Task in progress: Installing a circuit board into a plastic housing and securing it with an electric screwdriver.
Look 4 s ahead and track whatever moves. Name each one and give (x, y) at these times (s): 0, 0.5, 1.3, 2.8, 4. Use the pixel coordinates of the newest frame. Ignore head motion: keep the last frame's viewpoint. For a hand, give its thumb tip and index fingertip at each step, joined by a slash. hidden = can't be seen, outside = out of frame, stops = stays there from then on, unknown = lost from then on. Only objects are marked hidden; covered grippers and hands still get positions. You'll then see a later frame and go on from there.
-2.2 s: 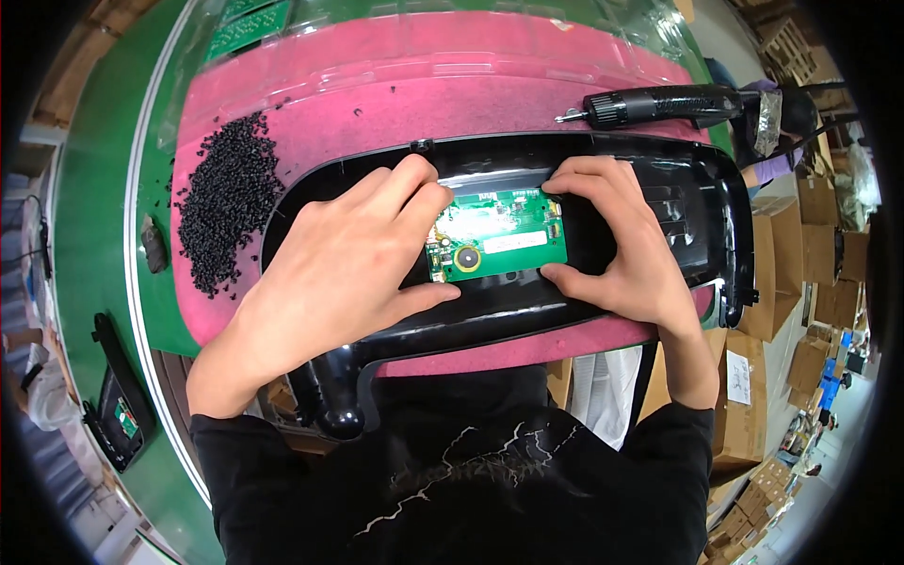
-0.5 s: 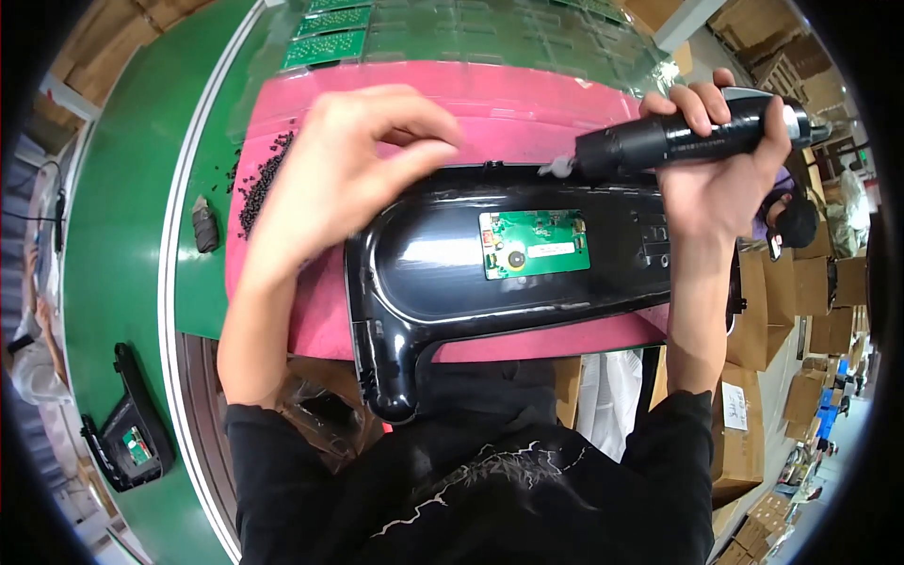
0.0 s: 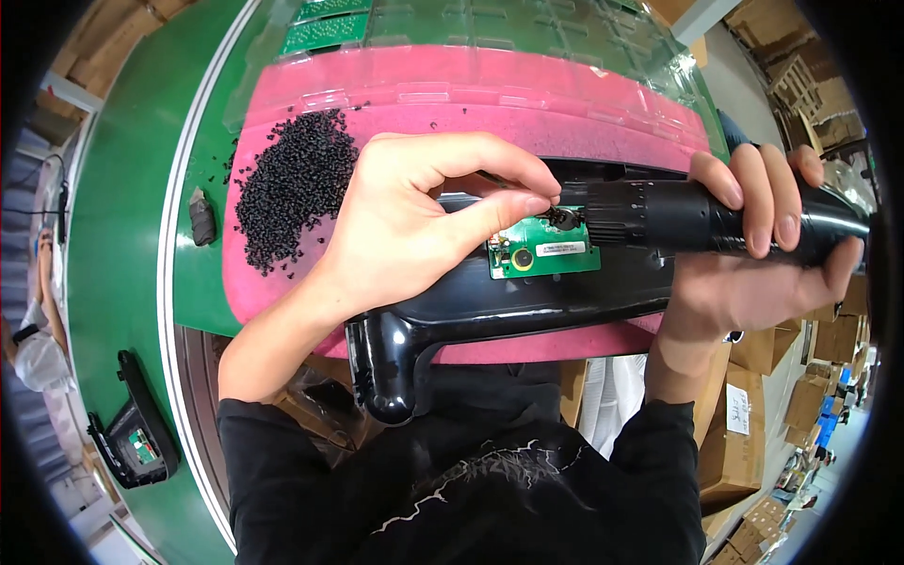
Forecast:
black electric screwdriver: (706, 216) (705, 224) (694, 199) (674, 216) (601, 162)
left hand: (518, 207)/(541, 183) (532, 214)/(543, 182) (512, 180)/(520, 167) (486, 222)/(490, 207) (436, 203)/(431, 189)
right hand: (854, 263)/(817, 179) (847, 263)/(817, 189) (812, 233)/(750, 137) (855, 290)/(801, 158) (795, 162)/(624, 55)

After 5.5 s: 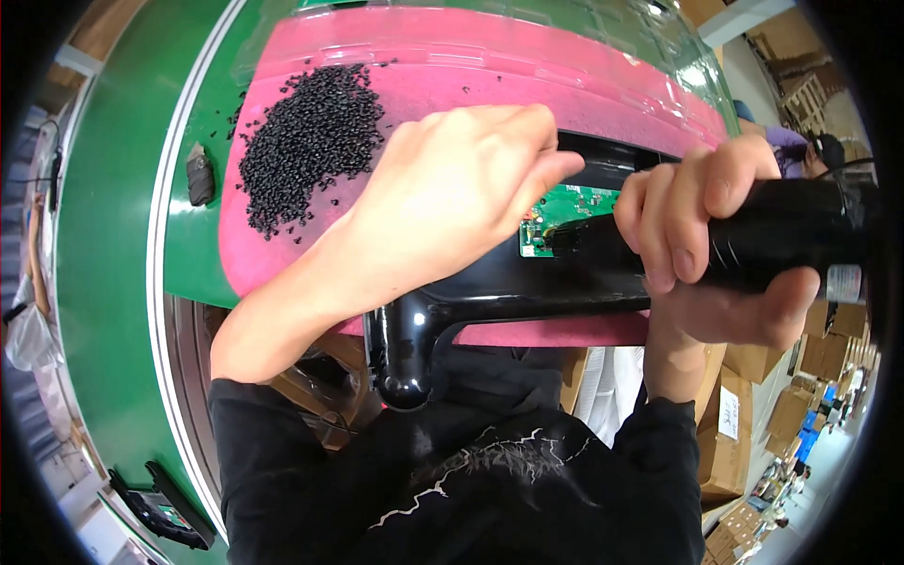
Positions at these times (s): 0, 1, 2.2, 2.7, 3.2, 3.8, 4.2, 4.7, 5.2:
black electric screwdriver: (727, 233) (735, 259) (807, 279) (800, 255) (758, 159) (755, 172) stops
black plastic housing: (544, 268) (544, 268) (544, 268) (544, 268) (543, 254) (158, 41) (81, 142) (87, 179) (105, 247)
green circuit board: (569, 219) (569, 219) (569, 219) (569, 219) (569, 219) (179, 103) hidden hidden hidden
white foam wrapping sheet: (605, 391) (605, 391) (605, 391) (605, 391) (605, 391) (605, 391) (634, 382) (693, 404) (740, 456)
left hand: (543, 160)/(518, 148) (538, 197)/(523, 179) (540, 272)/(590, 205) (545, 273)/(592, 209) (517, 175)/(512, 146) (101, 226)/(82, 197) (287, 333)/(258, 311) (57, 232)/(43, 223) unknown
right hand: (825, 317)/(717, 184) (766, 451)/(676, 213) (853, 349)/(811, 243) (847, 327)/(793, 229) (820, 207)/(801, 184) (744, 357)/(747, 358) (632, 365)/(633, 370) (639, 375)/(634, 381) (639, 352)/(646, 354)

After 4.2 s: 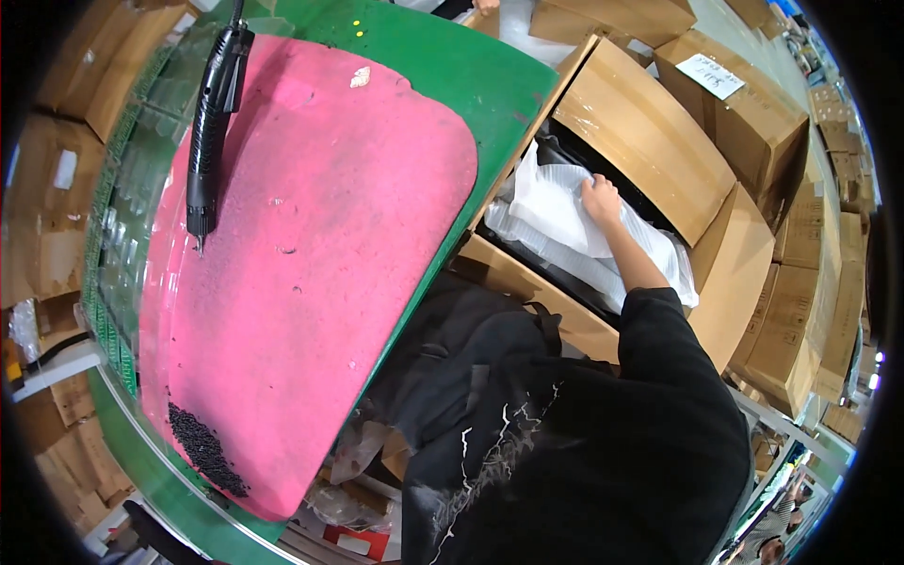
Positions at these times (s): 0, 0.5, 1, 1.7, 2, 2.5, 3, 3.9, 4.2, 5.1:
black plastic housing: (162, 538) (193, 539) (208, 553) outside stops
black plastic housing: (562, 151) (562, 151) (567, 163) (609, 139) (641, 123) outside (298, 353) (271, 383) stops
green circuit board: (109, 377) (109, 377) (109, 377) (109, 377) (109, 377) (109, 377) (109, 377) (135, 345) (232, 345) (309, 326)
white foam wrapping sheet: (579, 219) (591, 215) (465, 380) stops
left hand: (277, 521)/(275, 518) outside (149, 550)/(136, 535) (145, 411)/(120, 386) (144, 397)/(130, 381) (157, 405)/(146, 390) (201, 398)/(182, 375) (157, 423)/(98, 422) (226, 438)/(154, 413) (270, 427)/(214, 385)
right hand: (590, 182)/(601, 179) (602, 182)/(609, 187) (573, 173)/(580, 164) (635, 174)/(639, 157) (682, 146)/(682, 123) unknown

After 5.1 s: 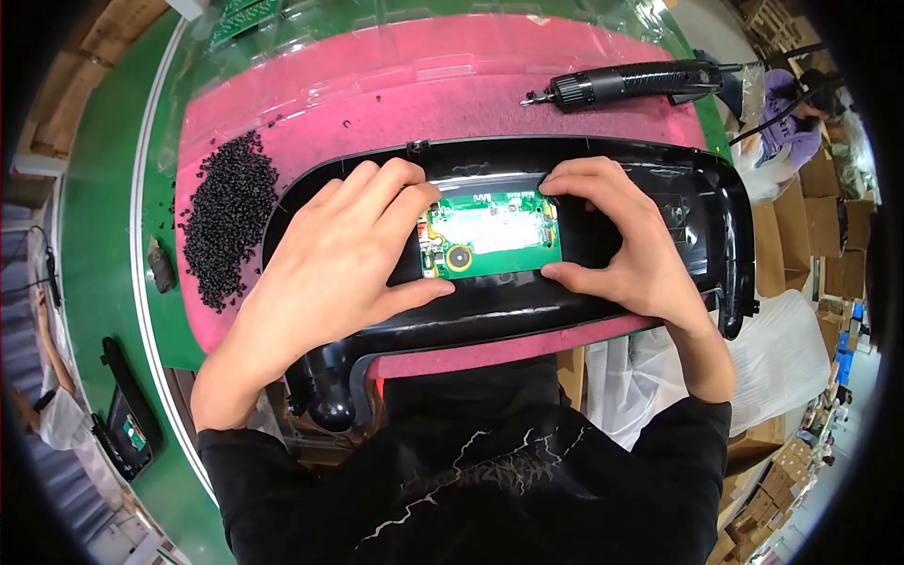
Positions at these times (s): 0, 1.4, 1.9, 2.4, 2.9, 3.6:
black electric screwdriver: (631, 83) (640, 43) (683, 136) (643, 192) (628, 154) (634, 123)
green circuit board: (492, 233) (510, 208) stops
left hand: (424, 285)/(432, 196) (261, 162)/(258, 151) (367, 205)/(366, 191) (375, 189)/(390, 190) (382, 172)/(392, 169) (417, 190)/(430, 166)
right hand: (560, 270)/(554, 190) outside unknown

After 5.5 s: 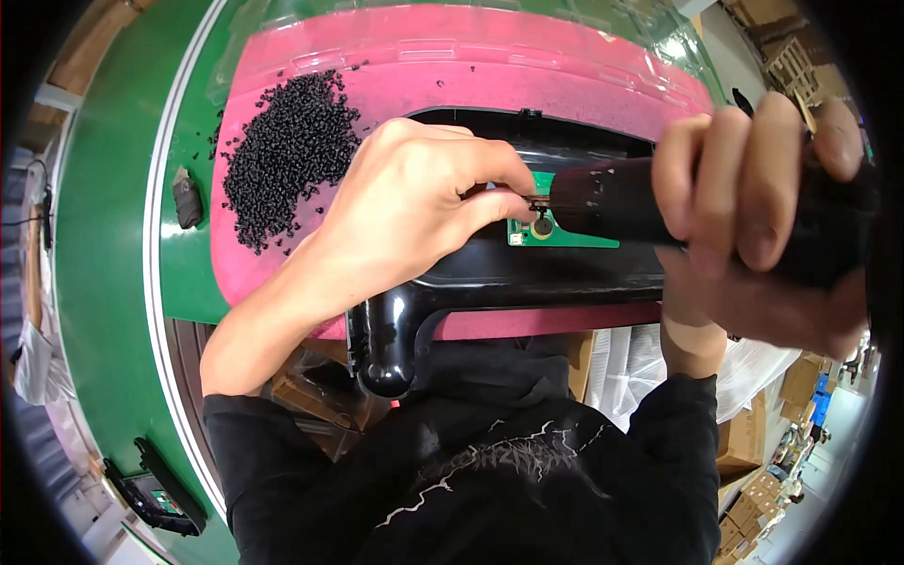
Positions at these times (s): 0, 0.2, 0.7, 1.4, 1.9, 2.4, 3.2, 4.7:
black electric screwdriver: (699, 202) (704, 151) (702, 129) (707, 145) (742, 178) (761, 285) (743, 266) (771, 347)
left hand: (518, 205)/(522, 184) (498, 183)/(490, 173) (502, 189)/(479, 182) (513, 201)/(499, 184) (511, 233)/(499, 209) (531, 237)/(547, 215) (521, 198)/(507, 187) (555, 284)/(555, 254)
right hand: (849, 289)/(775, 94) (797, 194)/(682, 63) (730, 134)/(645, 69) (736, 182)/(635, 93) (781, 206)/(688, 103) unknown

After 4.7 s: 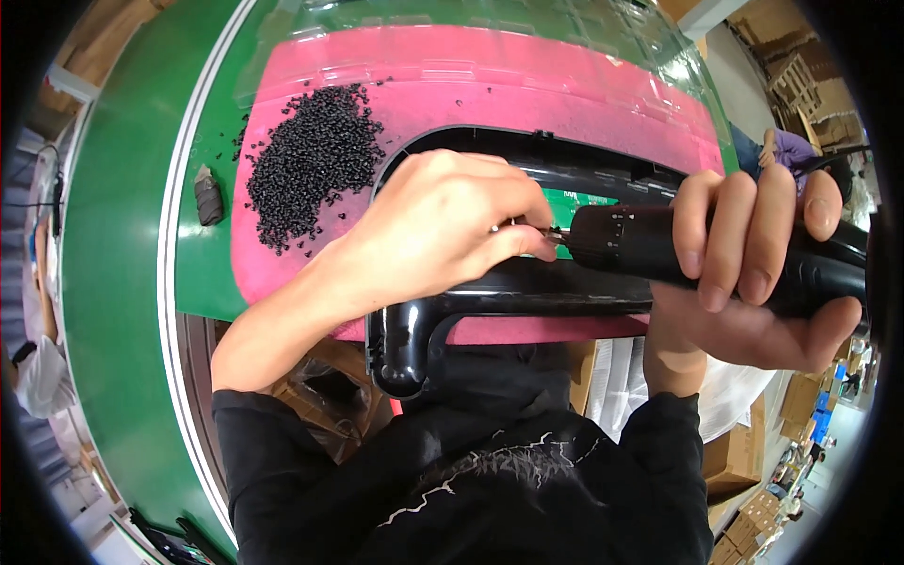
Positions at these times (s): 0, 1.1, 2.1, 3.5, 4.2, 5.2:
black electric screwdriver: (713, 251) (764, 200) (720, 143) stops
black plastic housing: (551, 271) (551, 271) (325, 1) (97, 316) stops
green circuit board: (572, 220) (572, 220) (283, 153) (97, 313) stops
black plastic housing: hidden hidden (643, 321) (641, 341) (747, 369) (596, 215)
white foam wrapping sheet: (692, 388) (692, 388) (639, 391) (646, 406) stops
left hand: (531, 245)/(529, 219) (526, 228)/(550, 164) (153, 235)/(123, 195) (171, 132)/(180, 91) (473, 101)/(532, 69) (481, 144)/(519, 112)
right hand: (846, 348)/(819, 213) (797, 206)/(736, 150) (599, 381)/(630, 383) (631, 362)/(632, 360) (761, 359)/(770, 350) outside

